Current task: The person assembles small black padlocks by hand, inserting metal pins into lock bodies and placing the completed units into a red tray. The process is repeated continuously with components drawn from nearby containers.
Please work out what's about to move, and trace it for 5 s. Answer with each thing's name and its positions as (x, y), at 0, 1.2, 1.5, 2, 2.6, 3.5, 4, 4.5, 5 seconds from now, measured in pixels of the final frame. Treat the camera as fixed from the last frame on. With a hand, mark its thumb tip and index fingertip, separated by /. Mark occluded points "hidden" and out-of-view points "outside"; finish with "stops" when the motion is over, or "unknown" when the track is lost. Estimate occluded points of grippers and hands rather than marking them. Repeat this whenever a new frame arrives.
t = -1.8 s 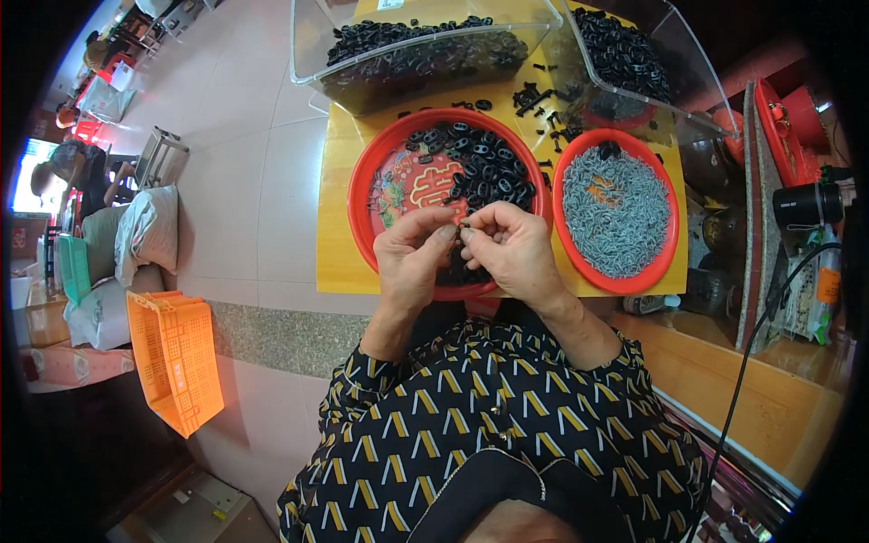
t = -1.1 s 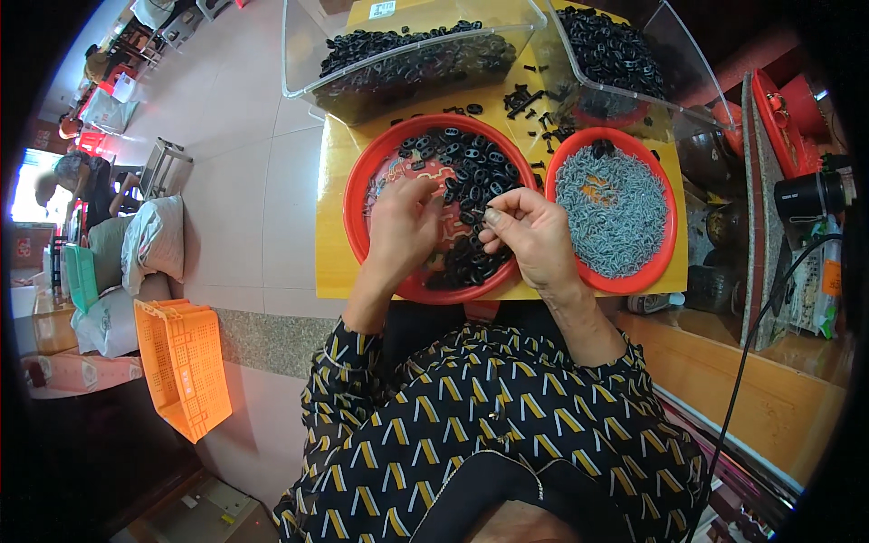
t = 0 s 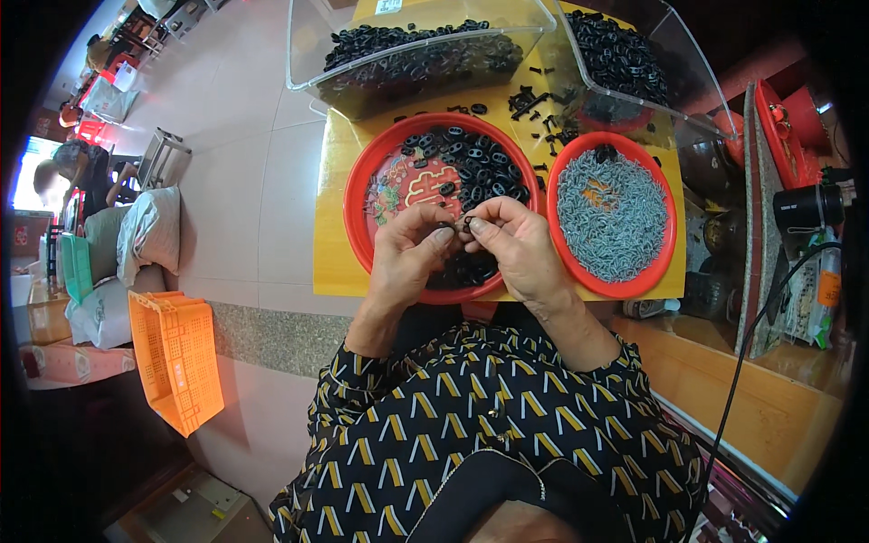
black oval lock body: (452, 231) (442, 236) (448, 242) (453, 246) (449, 239) (439, 243) (440, 247) hidden hidden
left hand: (450, 231)/(451, 220) (442, 244)/(445, 217) (447, 248)/(454, 224) (449, 253)/(458, 227) (449, 244)/(456, 222) (436, 249)/(444, 220) (441, 252)/(446, 218) (398, 225)/(396, 210) (422, 181)/(426, 178)
right hand: (476, 220)/(469, 217) (465, 233)/(466, 231) (461, 235)/(462, 234) (467, 240)/(461, 232) (458, 235)/(459, 232) (455, 229)/(444, 235) (447, 240)/(443, 245) (535, 156)/(524, 154) (496, 185)/(497, 182)

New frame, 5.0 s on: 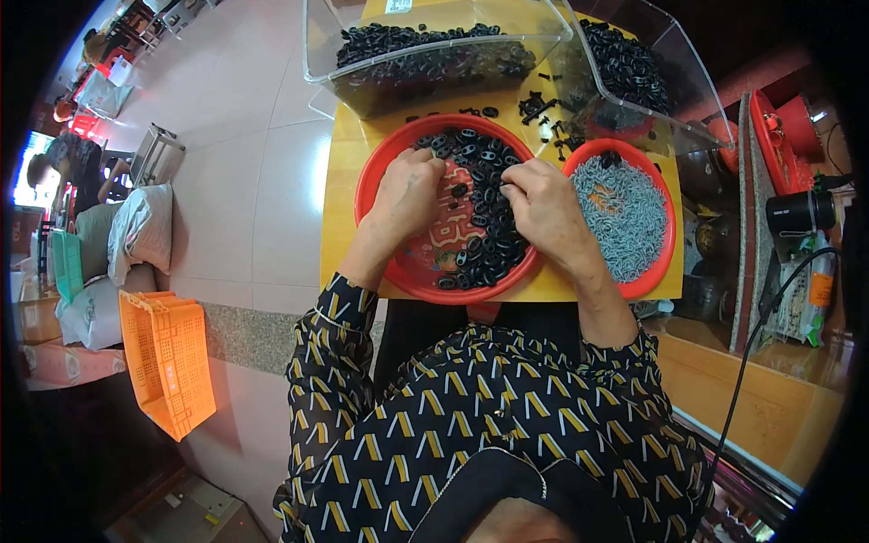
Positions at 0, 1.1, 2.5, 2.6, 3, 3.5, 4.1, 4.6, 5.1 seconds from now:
small black lock insert: hidden hidden (469, 220) (471, 225) (485, 225) (464, 233) (466, 235) (469, 222) (491, 222)
left hand: (433, 182)/(437, 179) (423, 212)/(425, 208) (444, 228)/(441, 217) (446, 227)/(442, 215) (441, 231)/(440, 218) (442, 229)/(438, 216) (453, 234)/(445, 224) (460, 225)/(457, 217) (441, 203)/(441, 186)
right hand: (510, 187)/(510, 184) (478, 196)/(477, 191) (479, 232)/(469, 222) (478, 232)/(467, 220) (494, 221)/(490, 213) (471, 240)/(466, 227) (470, 241)/(471, 237) (473, 231)/(472, 230) (497, 222)/(495, 219)

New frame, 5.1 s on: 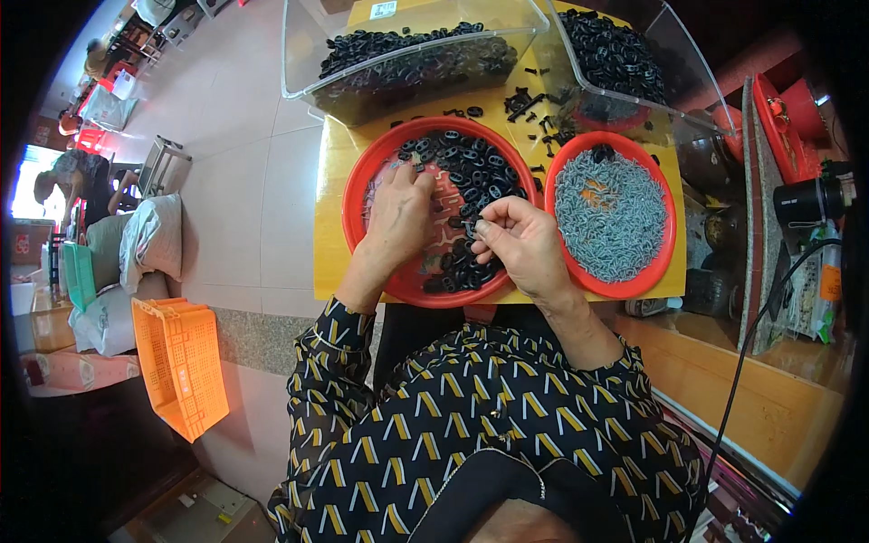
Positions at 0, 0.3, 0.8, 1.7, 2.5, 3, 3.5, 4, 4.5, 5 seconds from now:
black oval lock body: (434, 204) (439, 209) (441, 235) (441, 238) (446, 249) (453, 257) (446, 244) (438, 242) (453, 238) hidden
small black lock insert: (475, 224) (482, 220) (458, 229) (462, 237) hidden hidden hidden hidden hidden hidden
left hand: (429, 205)/(428, 189) (441, 219)/(435, 205) (438, 245)/(444, 215) (443, 247)/(444, 222) (445, 258)/(447, 233) (450, 265)/(456, 244) (447, 252)/(449, 227) (441, 252)/(438, 224) (445, 262)/(442, 230) (428, 253)/(425, 233)
right hand: (481, 224)/(480, 220) (489, 220)/(486, 218) (470, 229)/(465, 228) (466, 239)/(468, 239) (464, 249)/(460, 240) (466, 254)/(462, 249) (461, 239)/(452, 237) (464, 236)/(454, 243) (465, 234)/(467, 239) (499, 175)/(503, 171)

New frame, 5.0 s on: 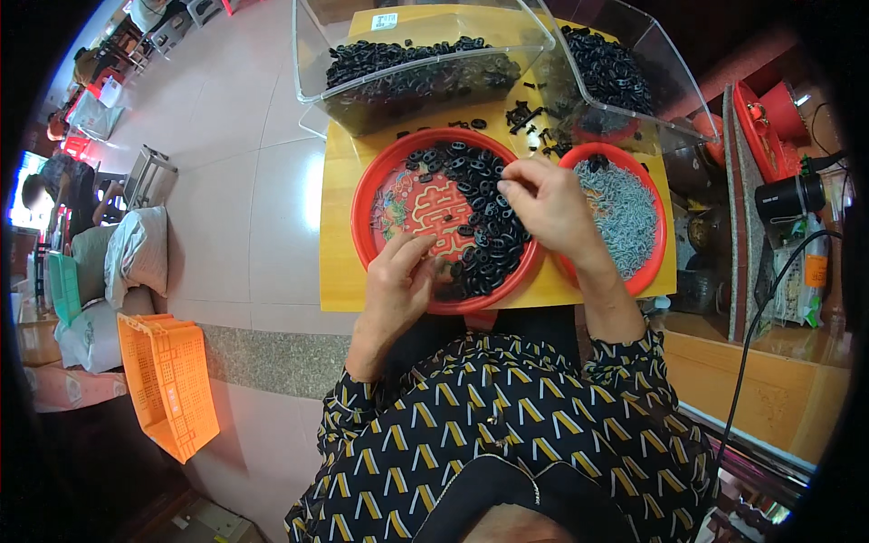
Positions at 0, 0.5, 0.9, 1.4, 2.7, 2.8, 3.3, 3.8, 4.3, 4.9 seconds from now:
small black lock insert: hidden hidden hidden hidden (460, 245) (463, 248) (461, 250) (460, 249) (462, 250) (498, 226)
left hand: (438, 261)/(435, 242) (403, 239)/(400, 221) (398, 228)/(396, 210) (409, 188)/(406, 180) (445, 247)/(445, 242) (439, 246)/(440, 240) (438, 250)/(434, 235) (445, 252)/(439, 238) (454, 253)/(454, 245) (450, 206)/(457, 189)
right hand: (508, 184)/(511, 181) (463, 190)/(460, 188) (435, 185)/(434, 175) (471, 221)/(472, 213) (462, 257)/(463, 250) (469, 253)/(468, 244) (467, 258)/(468, 251) (466, 256)/(470, 249) (464, 257)/(467, 251) (507, 230)/(501, 222)

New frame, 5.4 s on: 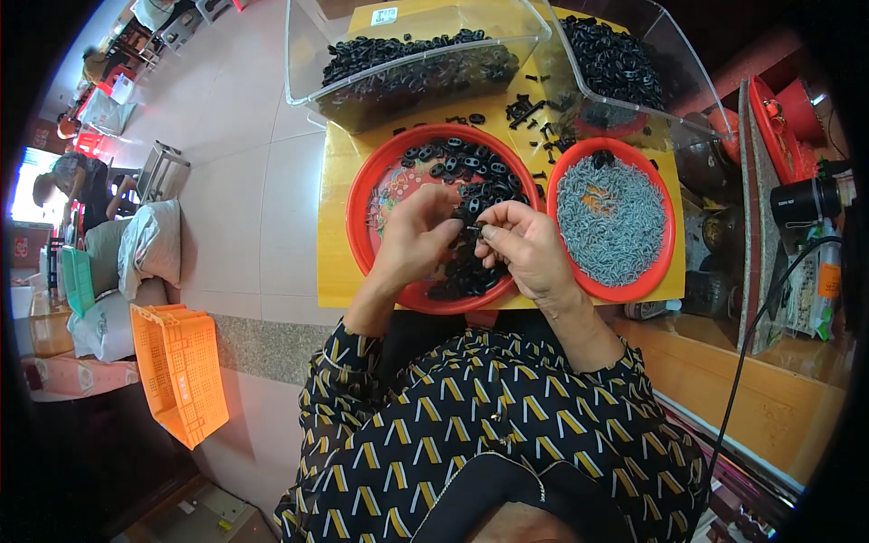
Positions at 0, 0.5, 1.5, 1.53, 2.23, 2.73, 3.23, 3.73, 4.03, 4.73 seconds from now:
black oval lock body: (456, 217) (438, 243) (451, 259) (453, 259) (456, 261) (448, 250) hidden hidden hidden hidden
small black lock insert: (478, 228) (454, 240) hidden hidden hidden hidden hidden hidden hidden hidden
left hand: (457, 223)/(457, 206) (435, 250)/(437, 226) (449, 265)/(454, 242) (450, 266)/(456, 243) (457, 265)/(463, 245) (445, 261)/(445, 234) (432, 264)/(430, 234) (376, 240)/(381, 222) (393, 225)/(393, 218) (406, 220)/(404, 208)
right hand: (486, 230)/(480, 223) (465, 242)/(465, 237) (464, 255)/(461, 247) (465, 256)/(461, 248) (467, 256)/(456, 249) (480, 236)/(468, 246) (589, 82)/(571, 87) (469, 188)/(467, 185) (469, 194)/(459, 183) (467, 183)/(466, 178)

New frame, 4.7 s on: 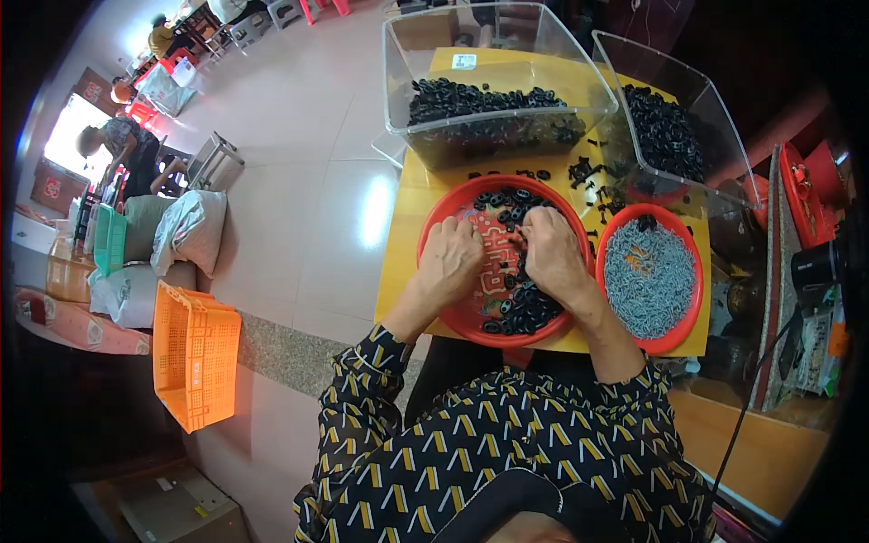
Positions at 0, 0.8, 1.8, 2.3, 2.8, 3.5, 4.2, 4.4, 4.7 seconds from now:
small black lock insert: hidden (530, 267) (514, 276) (507, 282) (498, 283) (514, 267) (517, 285) stops
left hand: (470, 257)/(470, 246) (478, 244)/(481, 245) (499, 276)/(500, 270) (502, 285)/(502, 280) (494, 279)/(494, 285) (489, 275)/(495, 283) (503, 281)/(506, 292) (503, 282)/(506, 293) (508, 288)/(506, 296)
right hand: (532, 232)/(532, 227) (534, 268)/(529, 270) (523, 279)/(518, 274) (508, 285)/(506, 287) (504, 290)/(504, 292) (520, 267)/(514, 265) (521, 290)/(518, 283) stops

